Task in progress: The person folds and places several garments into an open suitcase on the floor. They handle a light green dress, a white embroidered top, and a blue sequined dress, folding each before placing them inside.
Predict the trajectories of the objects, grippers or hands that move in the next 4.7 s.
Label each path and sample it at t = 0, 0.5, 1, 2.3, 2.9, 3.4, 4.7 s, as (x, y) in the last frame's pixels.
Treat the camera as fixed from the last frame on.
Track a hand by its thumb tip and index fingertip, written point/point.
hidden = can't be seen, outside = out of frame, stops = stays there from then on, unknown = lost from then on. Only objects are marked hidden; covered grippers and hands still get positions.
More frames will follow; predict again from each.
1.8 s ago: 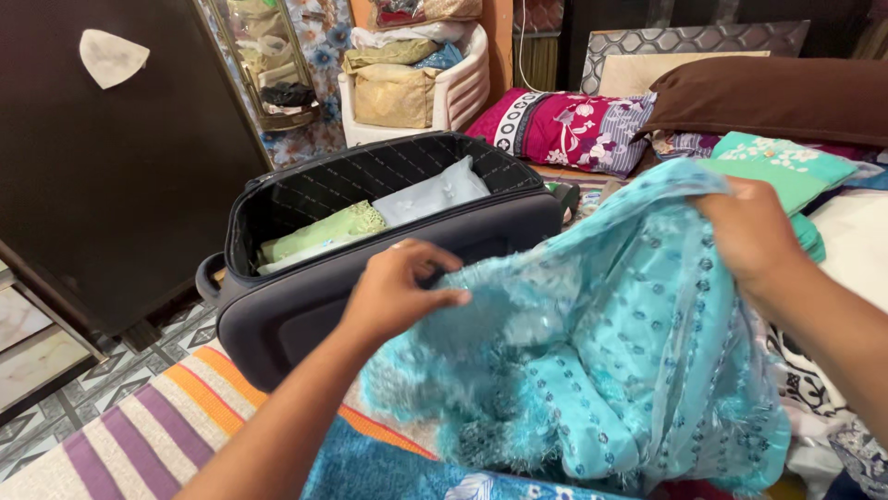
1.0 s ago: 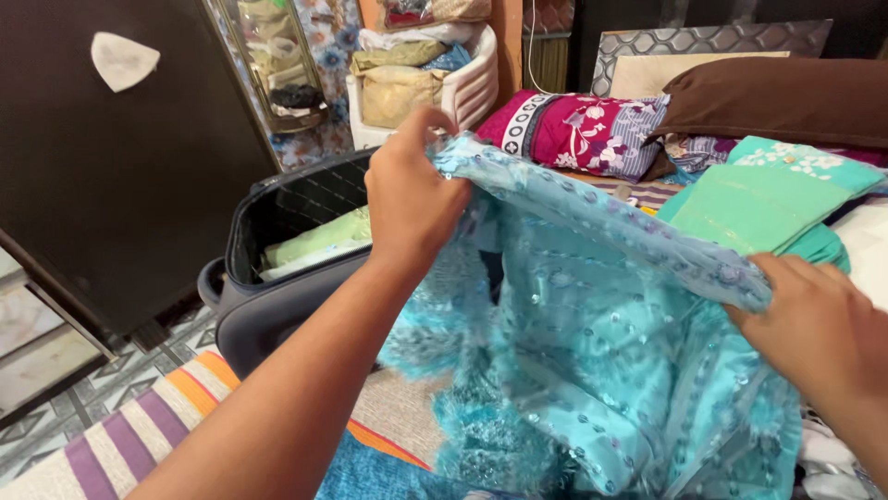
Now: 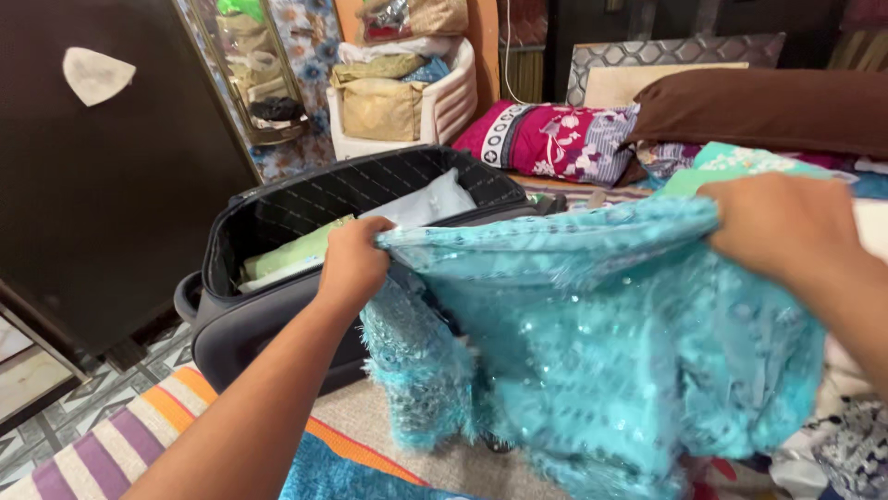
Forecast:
turquoise sequined dress: (590, 333) (565, 374) (572, 373) (583, 372) (568, 371) (562, 385) (546, 368)
left hand: (384, 247)/(399, 222) (473, 257)/(469, 228) (448, 364)/(466, 344) (493, 240)/(521, 233) (477, 243)/(507, 232) (424, 280)/(454, 278) (399, 217)/(384, 220)
right hand: (709, 223)/(706, 211) (569, 349)/(540, 269) (603, 241)/(598, 223) (584, 275)/(591, 273) (508, 336)/(573, 244) (457, 345)/(453, 322) (590, 353)/(584, 300)

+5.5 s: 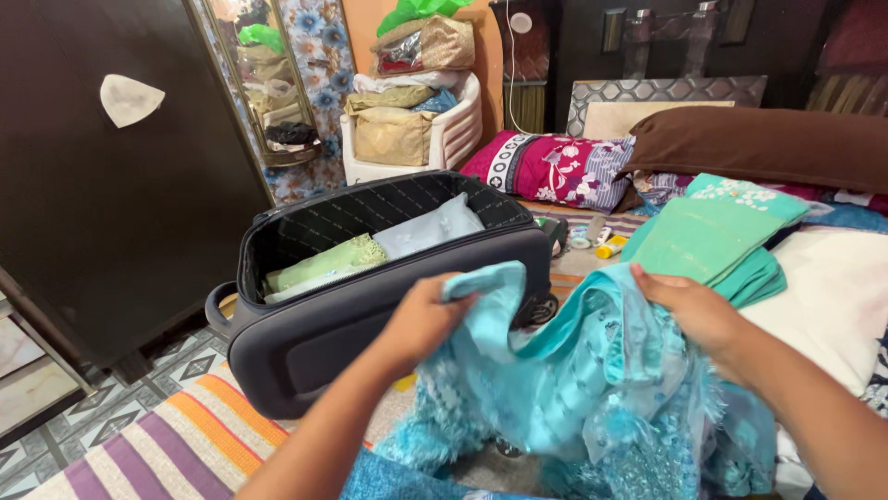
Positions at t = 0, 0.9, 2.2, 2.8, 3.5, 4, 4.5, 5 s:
turquoise sequined dress: (583, 382) (588, 396) (588, 387) (604, 383) (580, 412) (557, 402) (572, 417) (536, 369)
left hand: (483, 299)/(487, 295) (504, 324)/(497, 306) (507, 260)/(503, 266) (426, 293)/(422, 311) (519, 298)/(536, 306) (428, 280)/(449, 286) (570, 382)/(556, 352) (474, 283)/(482, 253)
right hand: (630, 273)/(606, 303) (636, 318)/(636, 297) (627, 349)/(615, 338) (725, 285)/(687, 268) (559, 324)/(548, 312) (580, 436)/(578, 418) (566, 361)/(557, 330) (650, 401)/(659, 355)

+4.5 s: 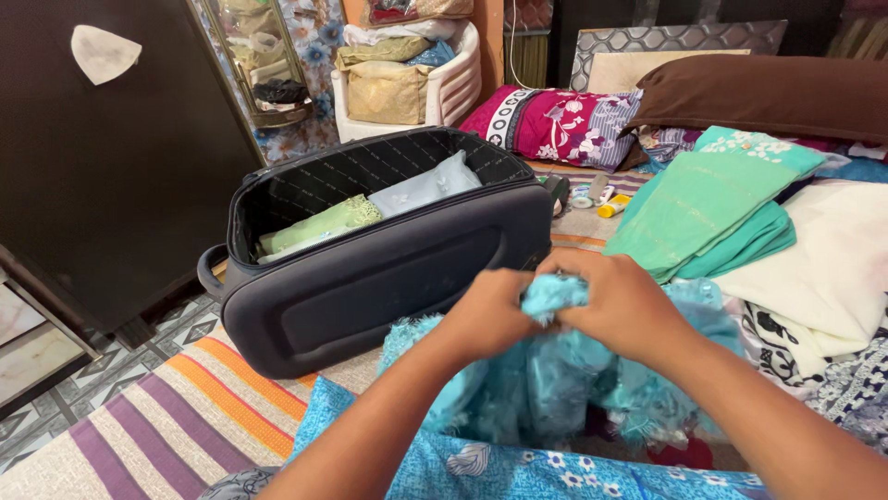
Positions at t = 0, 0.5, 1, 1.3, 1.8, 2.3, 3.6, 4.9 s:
turquoise sequined dress: (562, 364) (527, 318) (568, 288) (563, 304) (572, 318) (576, 335) (562, 333) (595, 339)
left hand: (561, 329)/(547, 301) (462, 229)/(470, 198) (373, 221)/(382, 199) (374, 233)/(391, 209) (374, 234)/(397, 212) (399, 273)/(419, 262) (351, 274)/(365, 254) (462, 412)/(461, 382)
right hand: (557, 309)/(549, 279) (641, 349)/(651, 304) (750, 183)/(730, 159) (764, 202)/(734, 174) (707, 246)/(704, 216) (690, 286)/(696, 266) (669, 272)/(687, 257) (675, 209)/(679, 190)

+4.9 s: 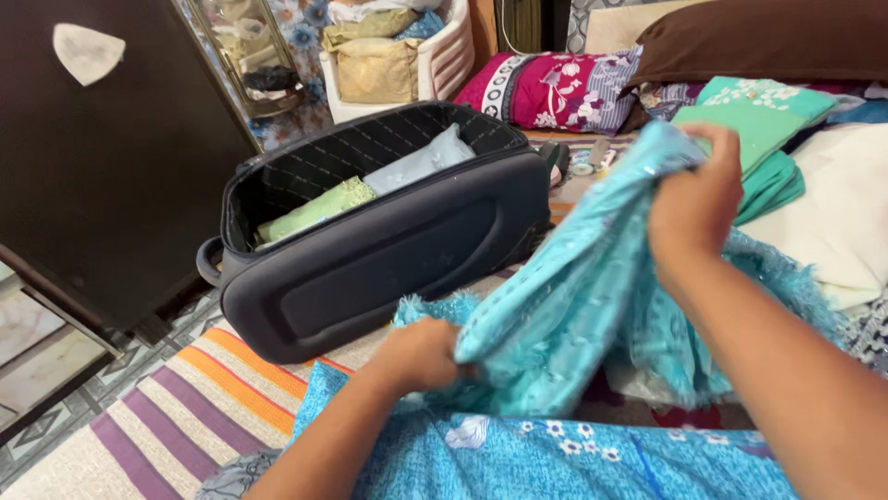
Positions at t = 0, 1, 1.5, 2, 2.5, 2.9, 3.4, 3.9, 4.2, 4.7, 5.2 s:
turquoise sequined dress: (597, 299) (587, 306) (605, 305) (602, 312) (583, 319) (592, 315) (600, 333) (580, 367) (582, 334) (623, 259) (621, 295)
left hand: (467, 378)/(465, 350) (368, 278)/(389, 253) (433, 374)/(428, 325) (403, 387)/(412, 347) (387, 337)/(401, 304) (391, 346)/(408, 307) (440, 423)/(420, 336) (395, 420)/(402, 386) (378, 334)/(373, 293) (388, 333)/(414, 316) (431, 301)/(430, 309)
right hand: (677, 160)/(680, 139) (663, 216)/(674, 207) (568, 312)/(576, 283) (571, 344)/(556, 286) (624, 318)/(589, 265) (635, 288)/(607, 247) (625, 343)/(607, 307) (646, 390)/(629, 345) (724, 310)/(693, 277) (759, 306)/(709, 280) (642, 367)/(584, 350)

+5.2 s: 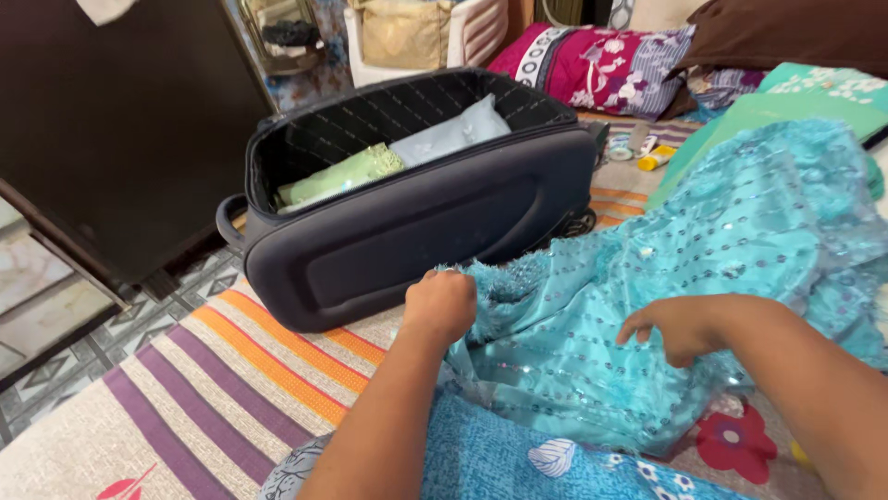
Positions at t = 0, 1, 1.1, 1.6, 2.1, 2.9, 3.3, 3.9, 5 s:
turquoise sequined dress: (666, 292) (620, 319) (618, 330) (609, 337) (617, 301) (612, 322) (637, 311) (637, 311) (649, 286)
left hand: (469, 287)/(466, 295) (450, 339)/(445, 330) (467, 318)/(454, 305) (505, 351)/(506, 318) (456, 277)/(444, 265) (472, 295)/(473, 276) (494, 353)/(503, 291) (458, 437)/(483, 361) (506, 369)/(520, 353)
right hand: (690, 369)/(624, 347) (596, 399)/(564, 355) (592, 367)/(560, 323) (543, 314)/(519, 282) (615, 172)/(625, 166) (586, 182)/(585, 199) (582, 319)/(572, 308) (612, 405)/(602, 377) (630, 398)/(603, 350)

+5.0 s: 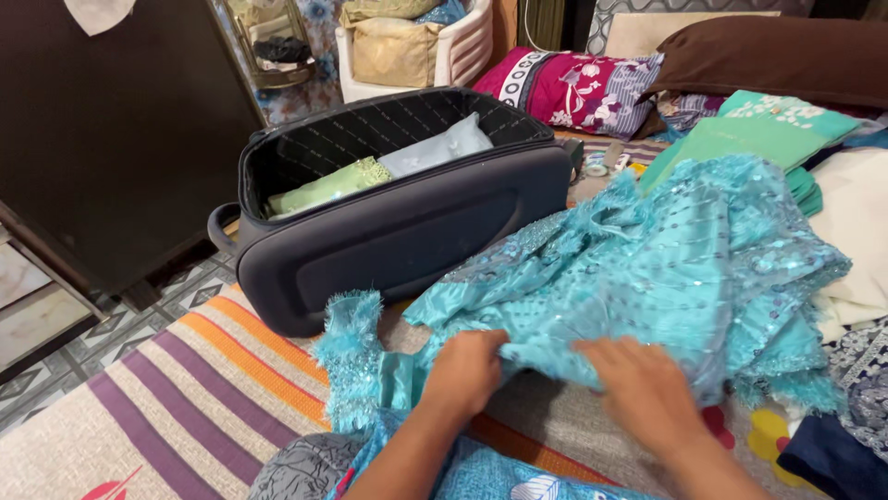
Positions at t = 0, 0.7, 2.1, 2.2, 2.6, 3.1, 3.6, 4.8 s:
turquoise sequined dress: (624, 285) (622, 298) (669, 249) (636, 283) (610, 321) (581, 325) (577, 336) (544, 349)
left hand: (490, 358)/(502, 344) (479, 369)/(487, 301) (512, 266)/(542, 238) (482, 305)/(505, 284) (481, 374)/(511, 355) (624, 338)/(640, 324) (702, 318)/(698, 320) (641, 289)/(629, 257)
right hand: (602, 383)/(578, 339) (604, 352)/(601, 310) (865, 259)/(805, 199) (824, 337)/(775, 304) (800, 362)/(764, 349) (741, 351)/(810, 334) (703, 301)/(700, 293) (716, 354)/(750, 331)

